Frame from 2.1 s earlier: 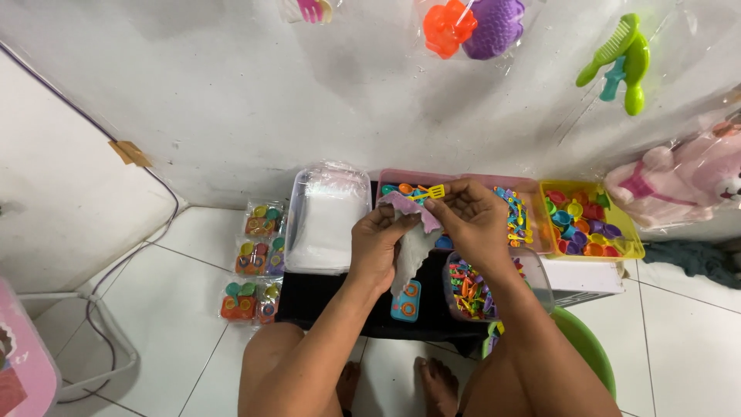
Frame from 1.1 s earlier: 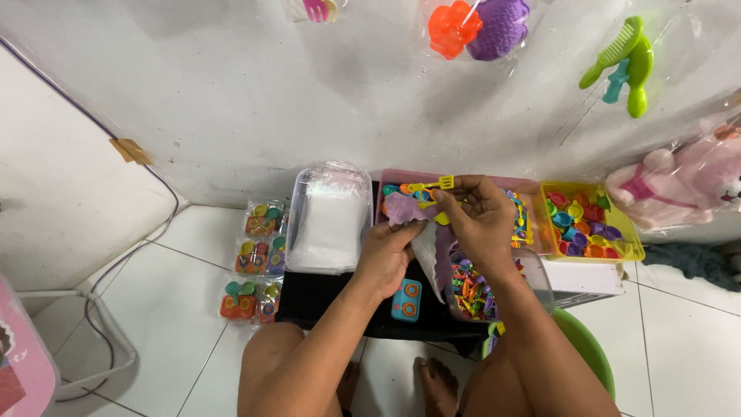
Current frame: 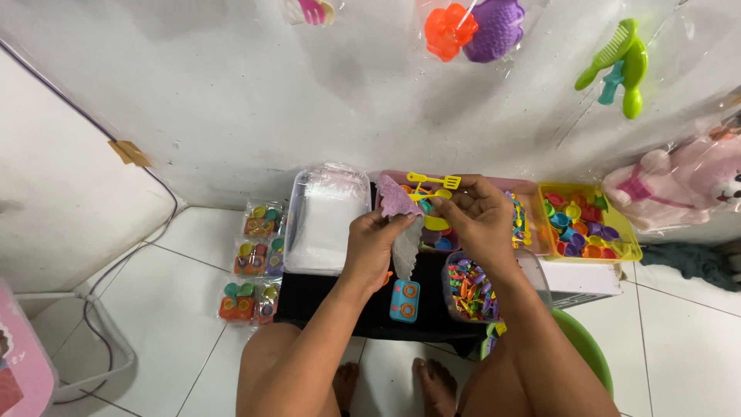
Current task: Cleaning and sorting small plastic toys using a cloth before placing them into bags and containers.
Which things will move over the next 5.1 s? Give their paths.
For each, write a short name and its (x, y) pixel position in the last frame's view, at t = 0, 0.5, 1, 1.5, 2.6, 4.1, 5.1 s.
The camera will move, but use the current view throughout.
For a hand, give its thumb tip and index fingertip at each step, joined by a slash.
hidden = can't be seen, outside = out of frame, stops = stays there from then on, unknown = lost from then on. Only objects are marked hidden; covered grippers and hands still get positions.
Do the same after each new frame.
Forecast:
purple and grey cloth: (403, 221) (408, 221) (402, 217) (405, 218) (401, 216) (334, 211) (345, 208)
bunch of yellow toy utensils: (434, 192) (442, 193) (444, 197) (436, 200) (436, 214) (426, 296) (426, 296)
left hand: (420, 213)/(408, 222) (419, 215)/(415, 222) (399, 202)/(402, 218) (421, 216)/(410, 212) (410, 215)/(406, 212) (291, 207)/(312, 192) (302, 207)/(323, 195)
right hand: (438, 204)/(447, 185) (437, 196)/(441, 189) (442, 189)/(441, 188) (427, 203)/(426, 199) (423, 220)/(424, 213) (395, 267)/(414, 268) (434, 206)/(437, 209)

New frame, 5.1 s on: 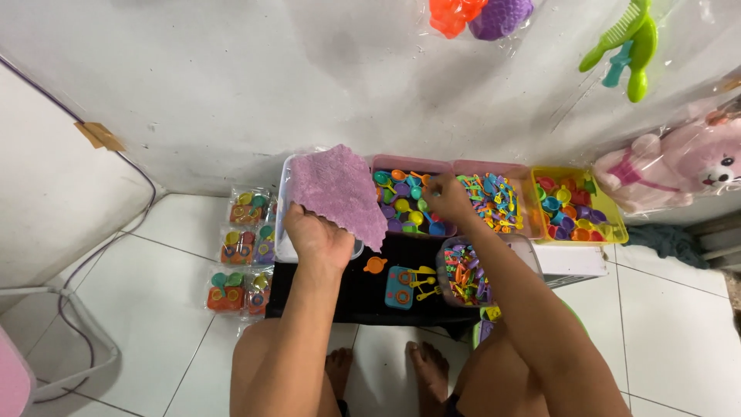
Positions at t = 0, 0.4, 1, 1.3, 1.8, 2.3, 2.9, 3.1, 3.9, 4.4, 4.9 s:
purple and grey cloth: (336, 195) (363, 201) (395, 218) (401, 222) (401, 229) (400, 230) (407, 210) (403, 201) (402, 208) (399, 219) (410, 225)
orange toy frying pan: (427, 183) (443, 168) (391, 190) (399, 192) (407, 195) (415, 199) hidden hidden hidden hidden hidden
left hand: (291, 193)/(312, 181) (333, 193)/(348, 182) (391, 197)/(383, 185) (400, 201)/(392, 189) (415, 212)/(407, 193) (402, 220)/(403, 203) (404, 218)/(406, 218) (401, 216)/(411, 216) (412, 216)/(411, 200) (393, 196)/(402, 218) (405, 222)/(412, 207)
right hand: (426, 193)/(428, 196) (439, 178)/(452, 162) (408, 204)/(406, 193) (416, 191)/(421, 178) (418, 194)/(424, 184) (423, 191)/(429, 181) (419, 194)/(427, 185) (418, 192)/(426, 184) (420, 191)/(427, 186) stops

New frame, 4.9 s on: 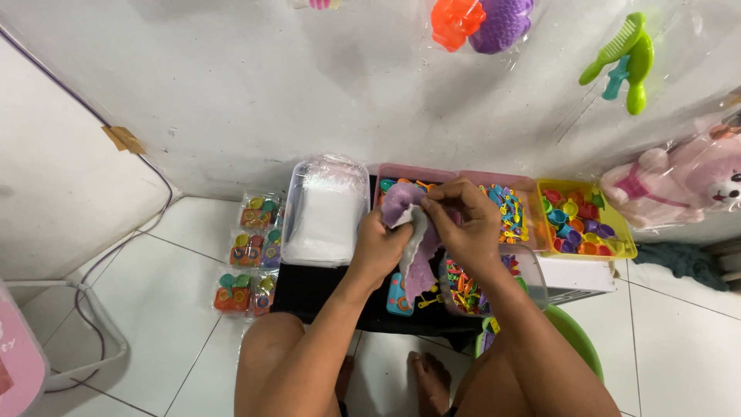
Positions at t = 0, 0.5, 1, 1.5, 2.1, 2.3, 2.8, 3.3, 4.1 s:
purple and grey cloth: (415, 232) (414, 234) (387, 192) (384, 190) (394, 206) (410, 220) (411, 232) (402, 232) (394, 206)
orange toy frying pan: hidden (421, 208) (402, 196) (384, 185) (406, 185) (420, 195) (419, 193) (417, 195) (407, 207)
left hand: (410, 229)/(418, 214) (406, 215)/(421, 218) (383, 197)/(386, 186) (391, 198)/(386, 187) (406, 211)/(403, 195) (418, 223)/(411, 197) (407, 217)/(400, 204) (397, 212)/(401, 213) (406, 211)/(388, 204)
right hand: (423, 201)/(431, 198) (425, 198)/(433, 196) (402, 211)/(404, 209) (403, 210)/(412, 208) (433, 189)/(439, 184) (437, 192)/(430, 181) (426, 206)/(425, 176) (420, 210)/(422, 178) (403, 224)/(408, 196)

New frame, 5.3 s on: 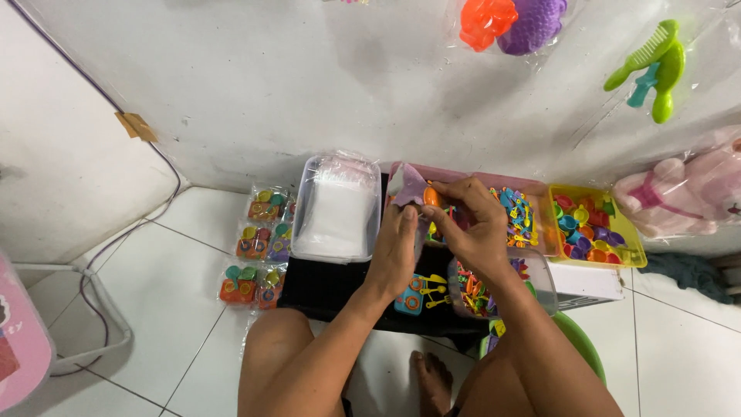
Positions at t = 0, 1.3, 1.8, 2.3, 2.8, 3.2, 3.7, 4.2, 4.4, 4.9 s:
purple and grey cloth: (409, 195) (396, 199) (407, 217) (404, 227) (411, 202) (401, 191) (411, 208) (411, 218) (411, 229) (415, 227)
orange toy frying pan: (430, 197) (414, 199) (418, 197) (407, 195) (407, 200) (408, 203) (416, 215) (416, 218) (422, 215) (415, 221)
left hand: (414, 203)/(432, 213) (375, 201)/(396, 202) (410, 216)/(408, 198) (397, 202)/(408, 200) (412, 206)/(413, 205) (403, 202)/(405, 198) (404, 211)/(410, 206) (410, 222)/(418, 207) (414, 217)/(416, 219) (402, 227)/(421, 219)
right hand: (423, 208)/(434, 185) (416, 211)/(408, 202) (425, 213)/(416, 203) (412, 220)/(396, 196) (416, 216)/(410, 214) (408, 219)/(416, 215) (422, 216)/(420, 215) (423, 212)/(424, 210) (429, 211)/(430, 208) (425, 211)/(428, 206)

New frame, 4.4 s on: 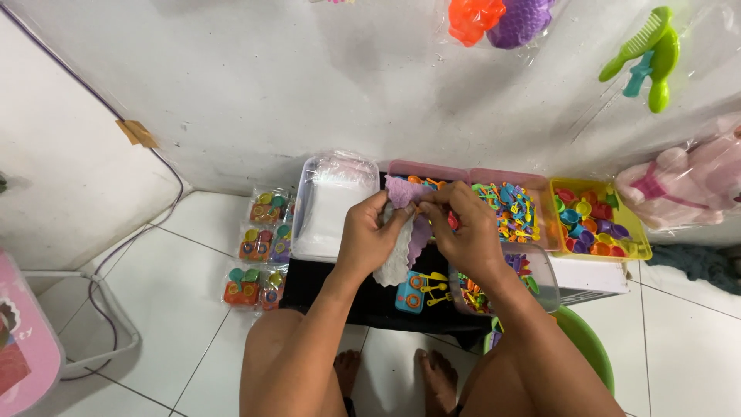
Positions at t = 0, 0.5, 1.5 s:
purple and grey cloth: (405, 222) (409, 220) (392, 196)
left hand: (408, 211)/(410, 213) (397, 221)/(414, 212) (371, 185)/(389, 193)
right hand: (421, 204)/(423, 201) (418, 204)/(421, 199) (453, 212)/(451, 205)

